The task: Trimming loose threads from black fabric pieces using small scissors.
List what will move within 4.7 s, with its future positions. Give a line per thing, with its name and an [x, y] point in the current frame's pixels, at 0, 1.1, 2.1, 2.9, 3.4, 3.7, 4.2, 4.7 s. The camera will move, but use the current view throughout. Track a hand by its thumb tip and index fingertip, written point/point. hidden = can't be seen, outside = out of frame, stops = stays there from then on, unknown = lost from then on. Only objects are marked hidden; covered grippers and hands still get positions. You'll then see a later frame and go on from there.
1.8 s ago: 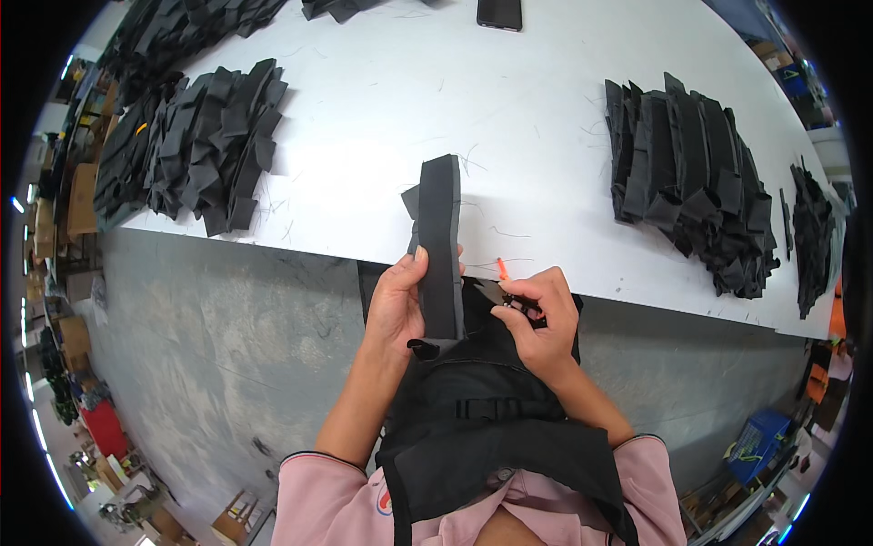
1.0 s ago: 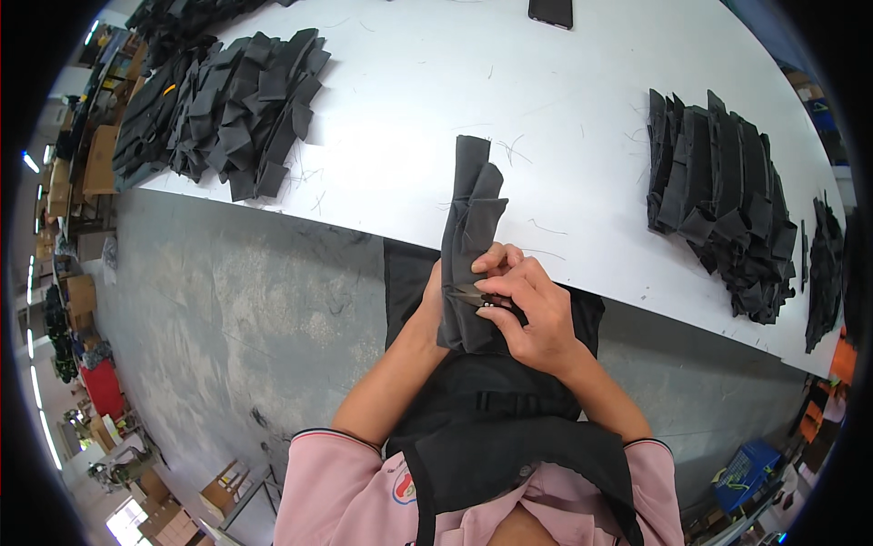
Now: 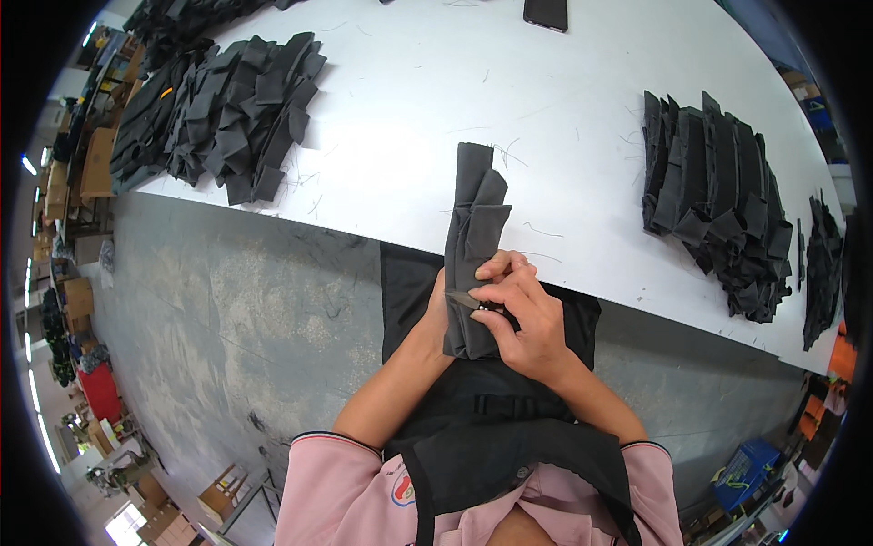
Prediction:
black fabric strip: [472, 248] [490, 267] [498, 268] [498, 271] [507, 277] [501, 278] [524, 310] [501, 296]
small thread snips with orange cord: [483, 306] [545, 306] [549, 272] [550, 275] [533, 270] [533, 271] [584, 228] [563, 238]
left hand: [476, 247]/[475, 275] [477, 240]/[497, 244] [507, 273]/[509, 256] [515, 283]/[514, 262] [523, 290]/[521, 263] [515, 289]/[513, 259] [525, 271]/[552, 264] [510, 237]/[535, 229]
right hand: [485, 312]/[483, 295] [516, 313]/[514, 299] [547, 279]/[555, 261] [545, 281]/[553, 263] [535, 276]/[536, 258] [536, 277]/[539, 264] [550, 247]/[546, 237] [558, 243]/[563, 233]

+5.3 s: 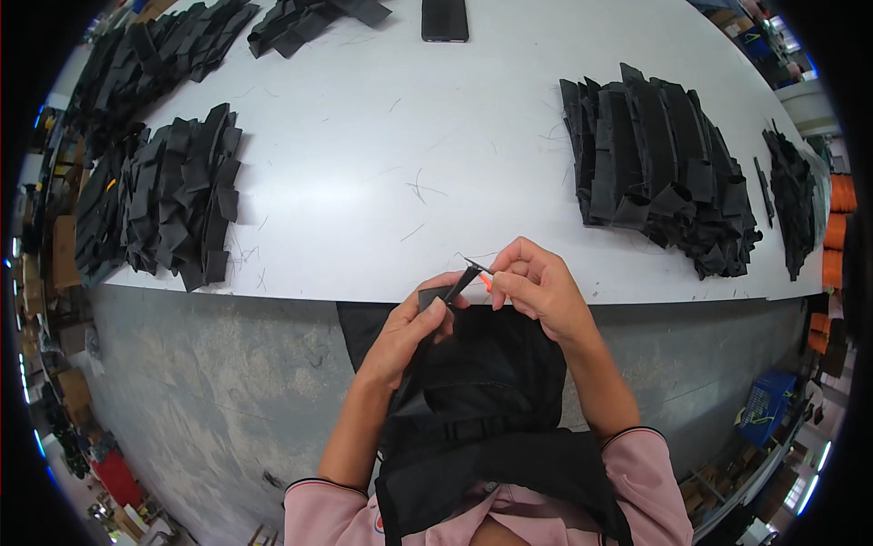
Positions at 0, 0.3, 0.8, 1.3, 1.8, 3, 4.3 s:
black fabric strip: [426, 339] [432, 307] [437, 292] [440, 297] [441, 302] [448, 296] [441, 314]
small thread snips with orange cord: [491, 274] [497, 277] [491, 266] [497, 250] [489, 294] [474, 321] [473, 305]
left hand: [442, 300]/[456, 281] [454, 314]/[449, 271] [458, 307]/[424, 247] [449, 295]/[453, 285] [451, 299]/[453, 290] [457, 296]/[448, 295] [444, 318]/[446, 311]
right hand: [495, 278]/[492, 269] [498, 284]/[501, 274] [474, 273]/[478, 271] [484, 256]/[489, 252] [486, 297]/[490, 280] [467, 318]/[467, 306] [472, 311]/[471, 296]

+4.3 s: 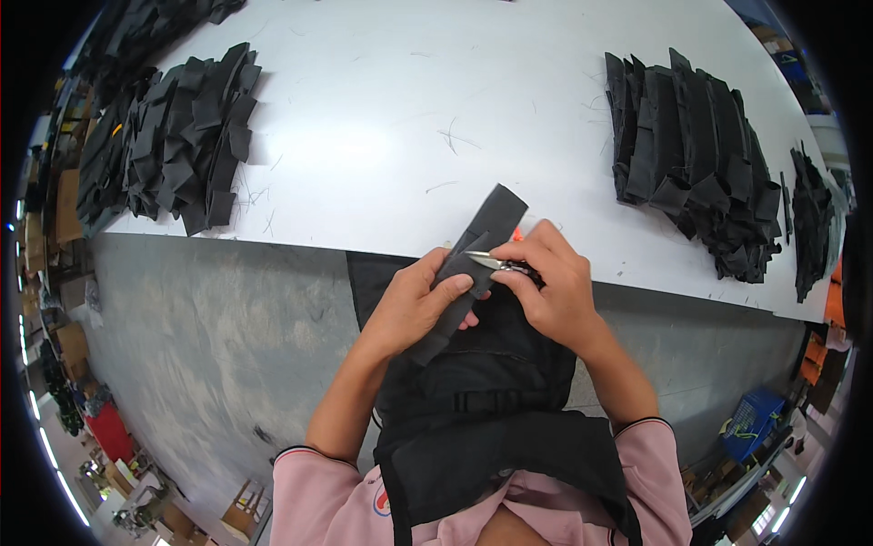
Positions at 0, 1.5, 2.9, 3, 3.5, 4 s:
small thread snips with orange cord: [503, 266] [519, 253] [513, 258] [519, 259] [528, 256] [509, 265]
left hand: [468, 277]/[470, 270] [462, 267]/[472, 252] stops
right hand: [501, 272]/[503, 256] [517, 261]/[524, 239] [516, 265]/[522, 246] [514, 263]/[521, 245] [520, 263]/[527, 242] [519, 276]/[504, 249]

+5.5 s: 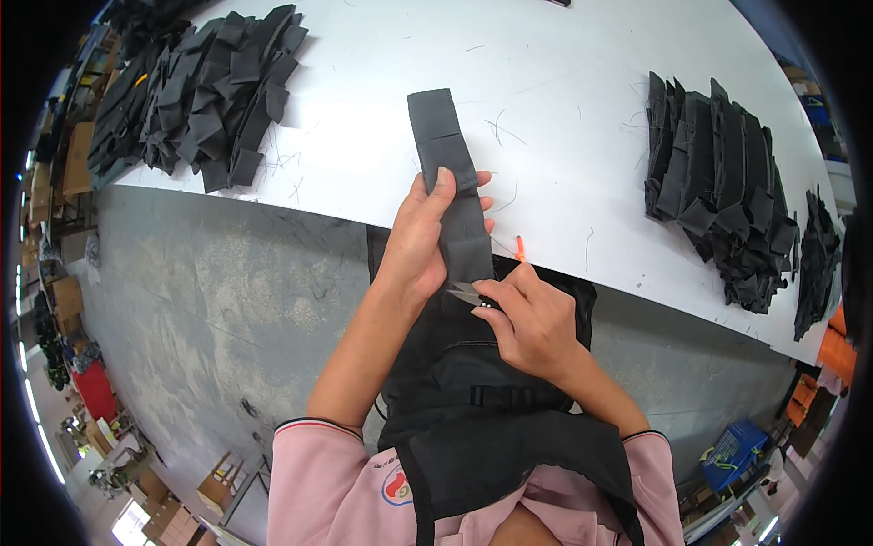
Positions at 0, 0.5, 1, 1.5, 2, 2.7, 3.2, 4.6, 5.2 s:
black fabric strip: [454, 191] [466, 203] [461, 192] [453, 186] [477, 191] [484, 202] [499, 209] [489, 213] [495, 217]
small thread snips with orange cord: [480, 299] [489, 303] [493, 338] [544, 306] [474, 329] [534, 280] [543, 287] [539, 295] [526, 298]
left hand: [443, 164]/[462, 167] [451, 167]/[482, 176] [447, 162]/[475, 168] [439, 157]/[462, 158] [467, 162]/[482, 160] [478, 170]/[490, 167] [499, 185]/[507, 178] [490, 189]/[495, 181] [491, 195]/[500, 189]
right hand: [481, 313]/[485, 288] [497, 312]/[492, 292] [499, 350]/[497, 330] [539, 317]/[542, 290] [494, 322]/[486, 310] [532, 293]/[540, 266] [544, 300]/[549, 281] [536, 307]/[543, 284] [532, 315]/[537, 293]

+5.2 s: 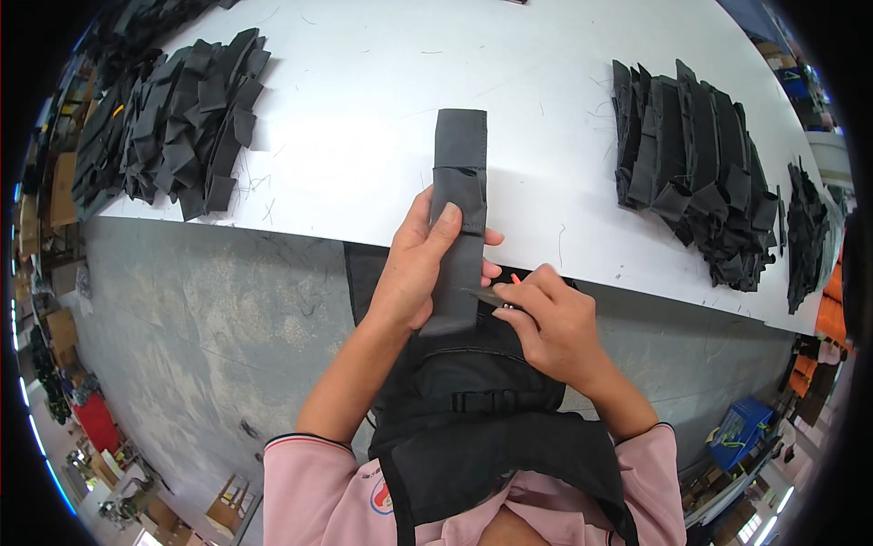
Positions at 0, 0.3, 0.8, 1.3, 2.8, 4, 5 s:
black fabric strip: [460, 222] [457, 222] [452, 223] [444, 223] [453, 227] [463, 276] [462, 265]
small thread snips with orange cord: [496, 300] [500, 302] [501, 302] [507, 311] [487, 313] [539, 207] [527, 262]
left hand: [452, 202]/[464, 194] [446, 203]/[460, 193] [441, 207]/[458, 197] [434, 212]/[445, 196] [440, 219]/[456, 209] [488, 264]/[476, 242] [474, 265]/[475, 244]
right hand: [505, 317]/[506, 295] [508, 315]/[506, 293] [502, 316]/[506, 291] [512, 319]/[520, 304] [500, 324]/[506, 313] [514, 209]/[509, 201] [520, 272]/[528, 251]

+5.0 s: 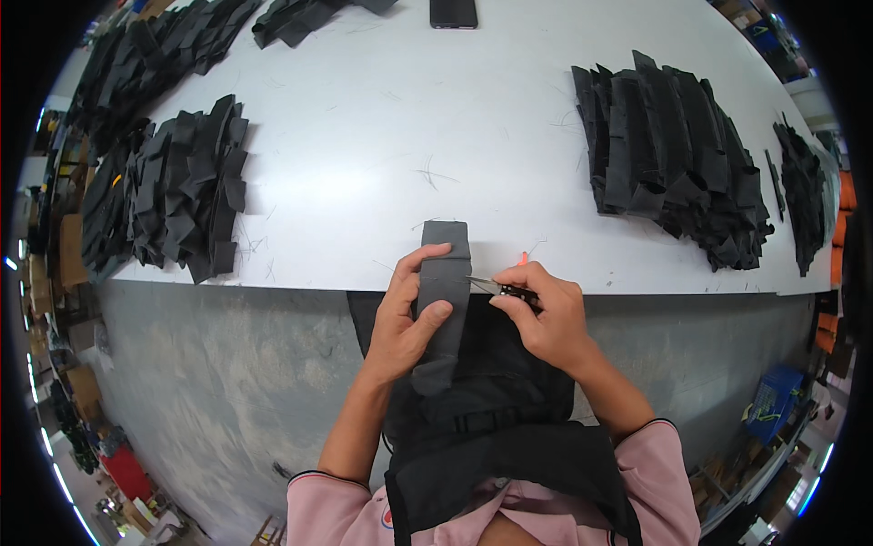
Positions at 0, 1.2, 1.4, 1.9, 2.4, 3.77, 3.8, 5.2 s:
black fabric strip: [442, 303] [437, 259] [441, 269] [453, 234] [436, 261] [444, 281] [442, 282] [445, 298]
small thread snips with orange cord: [505, 289] [483, 343] [479, 345] [496, 243] [509, 272] [464, 232] [472, 232] [478, 317]
left hand: [451, 302]/[453, 281] [405, 197]/[427, 192] [408, 223]/[421, 219] [449, 263]/[442, 214] [440, 271]/[443, 265] [440, 268]/[455, 270] [436, 263]/[451, 266] [441, 278]/[454, 280]
right hand: [500, 299]/[504, 279] [469, 319]/[453, 300] [469, 342]/[451, 313] [469, 258]/[482, 258] [502, 278]/[509, 258] [448, 248]/[455, 254] [446, 253]/[452, 257] [472, 332]/[470, 310]

